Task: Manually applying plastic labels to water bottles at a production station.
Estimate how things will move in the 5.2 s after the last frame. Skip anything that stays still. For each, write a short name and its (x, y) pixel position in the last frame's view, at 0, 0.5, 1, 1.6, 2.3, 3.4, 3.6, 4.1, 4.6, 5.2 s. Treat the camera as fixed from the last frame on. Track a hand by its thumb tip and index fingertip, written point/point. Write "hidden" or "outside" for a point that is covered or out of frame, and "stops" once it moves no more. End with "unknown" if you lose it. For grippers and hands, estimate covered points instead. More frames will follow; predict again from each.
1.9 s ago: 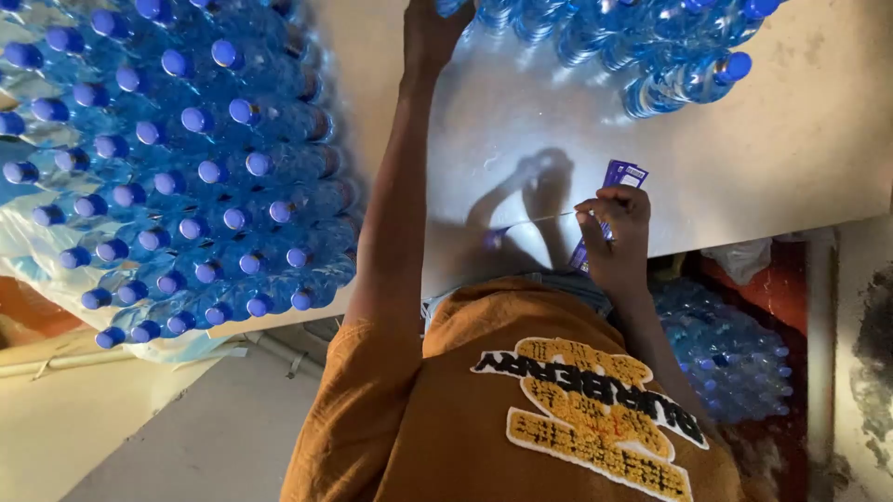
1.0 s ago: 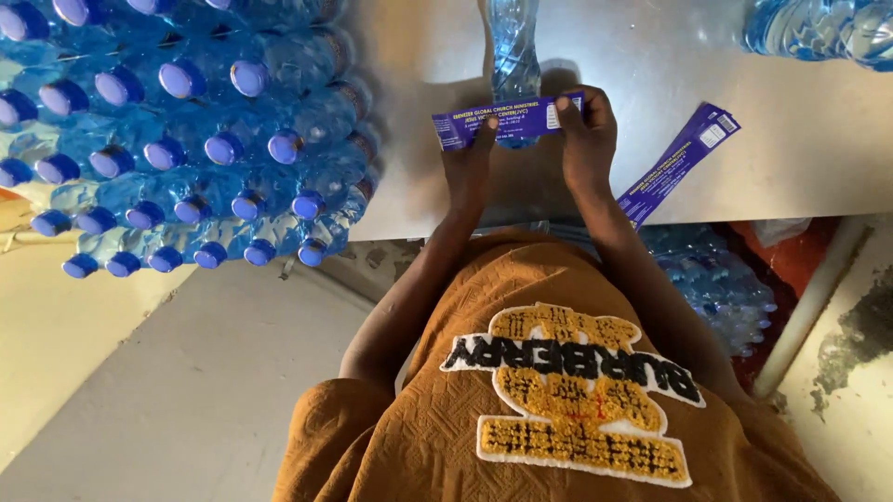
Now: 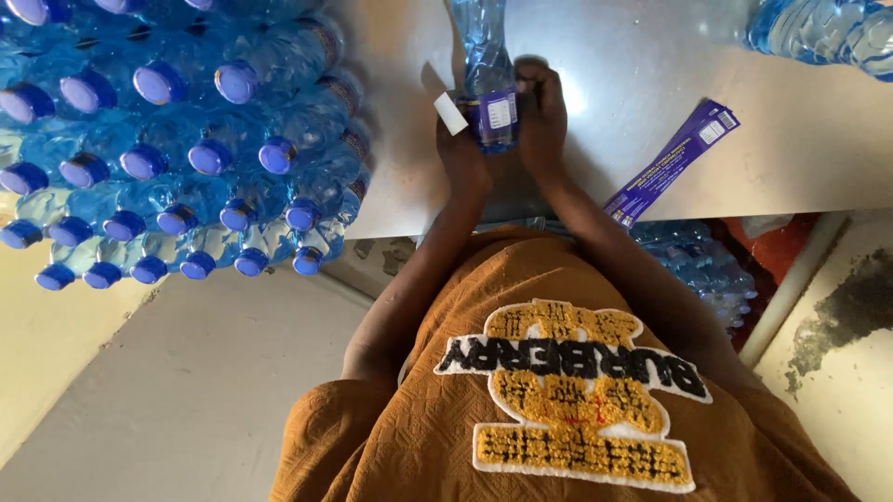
blue water bottle: (487, 67) (478, 75) (443, 77) (465, 86) (607, 148) outside outside stops
purple bottle label: (488, 112) (469, 121) (448, 114) (412, 133) (524, 213) hidden hidden hidden hidden hidden
purple bottle label: hidden hidden hidden hidden hidden hidden hidden (685, 142) (720, 165) (671, 211)
stack of purple labels: (673, 163) (673, 163) (673, 163) (673, 163) (673, 163) (673, 163) (673, 163) (665, 168) (699, 177) (699, 177)
left hand: (459, 114)/(464, 100) (442, 107)/(450, 102) (423, 107)/(432, 103) (443, 143)/(432, 106) (535, 225)/(508, 157) (460, 105)/(453, 110) (450, 93)/(443, 111) (484, 109)/(480, 101) (584, 132)/(582, 111) (701, 191)/(703, 166)
right hand: (522, 83)/(518, 71) (474, 96)/(477, 62) (467, 92)/(448, 66) (500, 52)/(427, 19) (744, 36)/(620, 69) outside outside (679, 143)/(686, 160) (738, 168)/(729, 168) (722, 209)/(717, 193)

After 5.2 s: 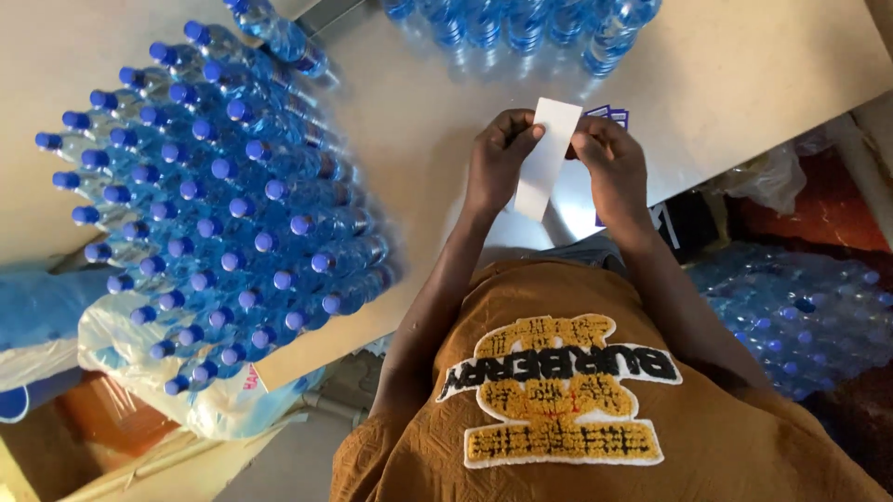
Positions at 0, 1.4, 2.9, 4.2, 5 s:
blue water bottle: hidden hidden hidden (433, 96) (449, 112)
purple bottle label: (547, 156) (491, 284) (247, 396) (477, 141) (456, 155)
left hand: (543, 127)/(542, 119) (483, 272)/(483, 261) (312, 358)/(289, 369) (461, 110)/(458, 132) (451, 158)/(443, 162)
right hand: (570, 132)/(569, 131) (500, 257)/(494, 262) (435, 288)/(423, 291) (516, 117)/(522, 121) (480, 121)/(484, 130)

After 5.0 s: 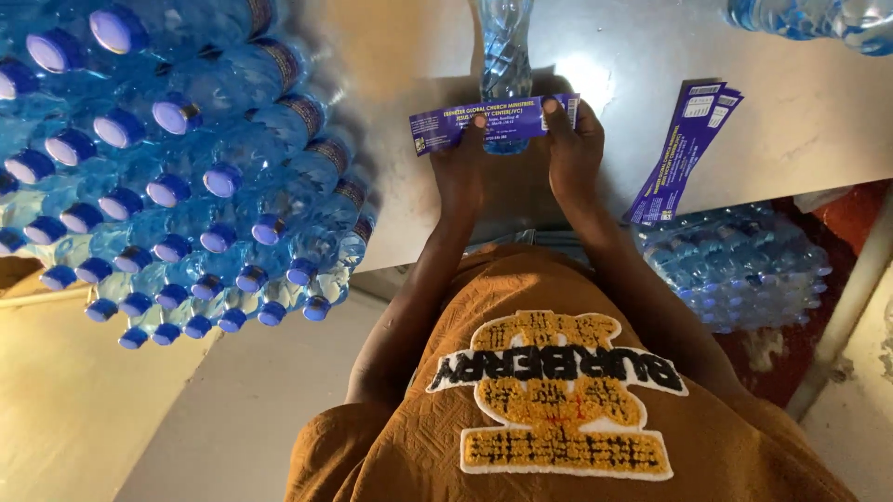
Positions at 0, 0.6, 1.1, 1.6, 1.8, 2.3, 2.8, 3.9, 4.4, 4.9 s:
blue water bottle: (505, 63) (505, 63) (474, 82) (454, 111) (454, 121) (522, 220) (555, 245) hidden hidden hidden
purple bottle label: (495, 123) (496, 123) (465, 124) (453, 151) (442, 157) (461, 213) (508, 264) hidden hidden hidden
purple bottle label: hidden hidden hidden hidden hidden hidden hidden hidden (678, 138) (698, 176)
stack of purple labels: (684, 151) (684, 151) (684, 151) (684, 151) (684, 151) (684, 151) (684, 151) (684, 151) (665, 157) (695, 133)
left hand: (484, 114)/(470, 108) (478, 122)/(461, 111) (451, 124)/(453, 116) (455, 150)/(464, 145) (436, 156)/(431, 137) (502, 242)/(453, 174) (488, 258)/(483, 214) (415, 166)/(406, 149) (489, 189)/(488, 171) (553, 216)/(551, 194)
right hand: (548, 98)/(549, 109) (547, 101)/(547, 88) (512, 96)/(503, 96) (481, 86)/(467, 99) (442, 76)/(441, 71) (639, 97)/(496, 144) (678, 118)/(530, 158) outside (660, 169)/(697, 171) (719, 195)/(713, 189)

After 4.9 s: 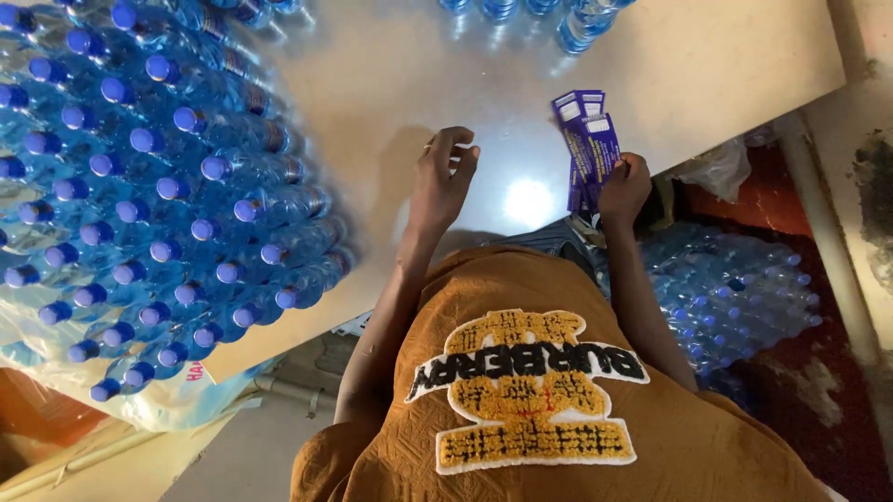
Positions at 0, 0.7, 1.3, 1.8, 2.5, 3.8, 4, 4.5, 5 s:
blue water bottle: hidden hidden hidden hidden hidden hidden (439, 44) (430, 85) (430, 85)
purple bottle label: (603, 153) (534, 171) (445, 230) (439, 271) (268, 387) (520, 68) (485, 95) (433, 138) (436, 144)
left hand: (476, 150)/(470, 137) (535, 139)/(516, 119) (406, 231)/(402, 220) (400, 326)/(371, 298) (252, 437)/(243, 422) unknown
right hand: (626, 161)/(619, 159) (572, 142)/(561, 131) (460, 220)/(462, 231) (459, 264)/(454, 259) (420, 233)/(415, 232) (559, 120)/(565, 106) (545, 101)/(547, 108) (477, 109)/(482, 119) (476, 115)/(480, 128)

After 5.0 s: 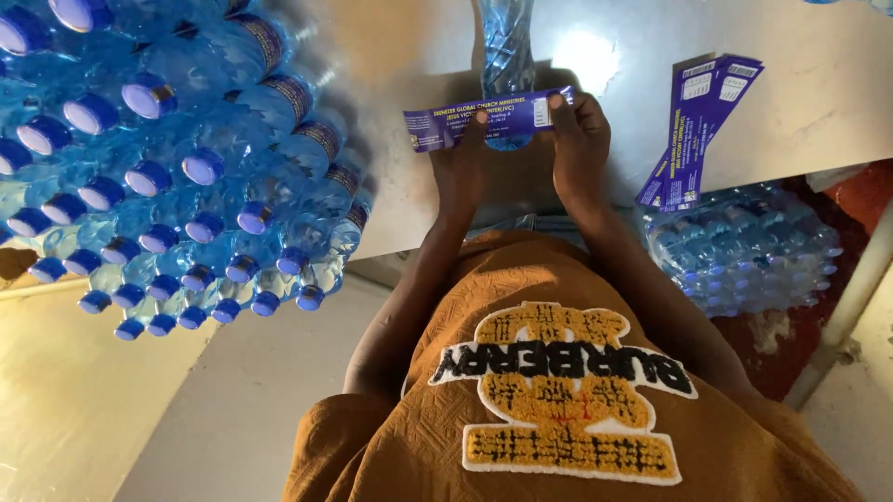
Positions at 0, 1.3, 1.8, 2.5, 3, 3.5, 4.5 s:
blue water bottle: (507, 63) (457, 87) (475, 107) (555, 183) (411, 47) hidden hidden
purple bottle label: (490, 120) (447, 130) (412, 147) (493, 224) (394, 76) hidden hidden
stack of purple labels: (696, 132) (696, 132) (696, 132) (696, 132) (696, 132) (696, 132) (664, 129)
left hand: (481, 114)/(460, 104) (443, 119)/(447, 115) (457, 166)/(439, 124) (473, 213)/(470, 169) (349, 166)/(333, 121) (382, 152)/(384, 140) (489, 199)/(496, 190)
right hand: (556, 97)/(555, 109) (462, 163)/(465, 97) (522, 56)/(461, 41) (686, 61)/(538, 125) (393, 56)/(418, 19) unknown

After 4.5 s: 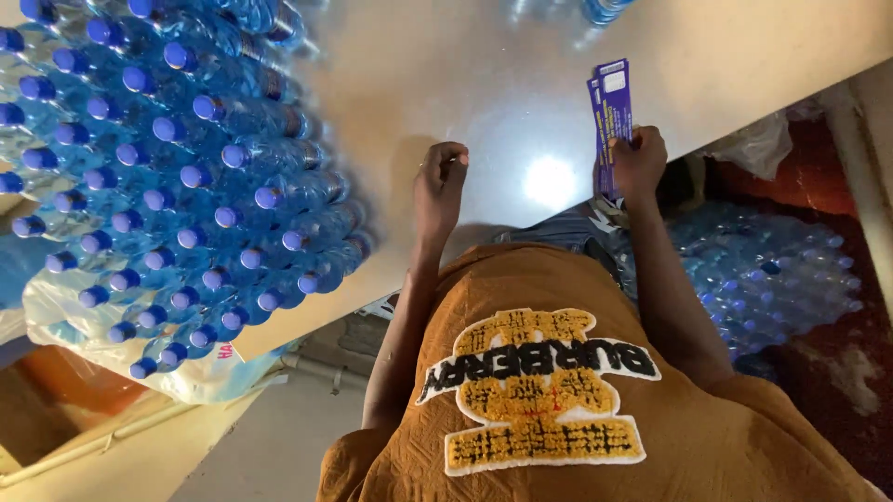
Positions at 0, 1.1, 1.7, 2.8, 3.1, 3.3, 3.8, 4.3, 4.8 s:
blue water bottle: hidden hidden hidden hidden hidden hidden outside (462, 55) (461, 66)
purple bottle label: (617, 109) (464, 215) (456, 225) outside (346, 191) (483, 113) (583, 140) (521, 109) (477, 127)
stack of purple labels: (600, 132) (617, 114) stops
left hand: (458, 158)/(462, 150) (455, 203)/(443, 188) (396, 294)/(391, 302) outside (446, 249)/(417, 253) (532, 179)/(502, 142) outside (481, 55)/(458, 75) (465, 116)/(446, 136)
right hand: (609, 138)/(629, 138) (469, 199)/(469, 197) (489, 195)/(497, 192) (442, 258)/(432, 243) (476, 212)/(448, 217) (530, 150)/(540, 132) (647, 146)/(641, 137) (558, 73)/(562, 73) (511, 99)/(515, 102)

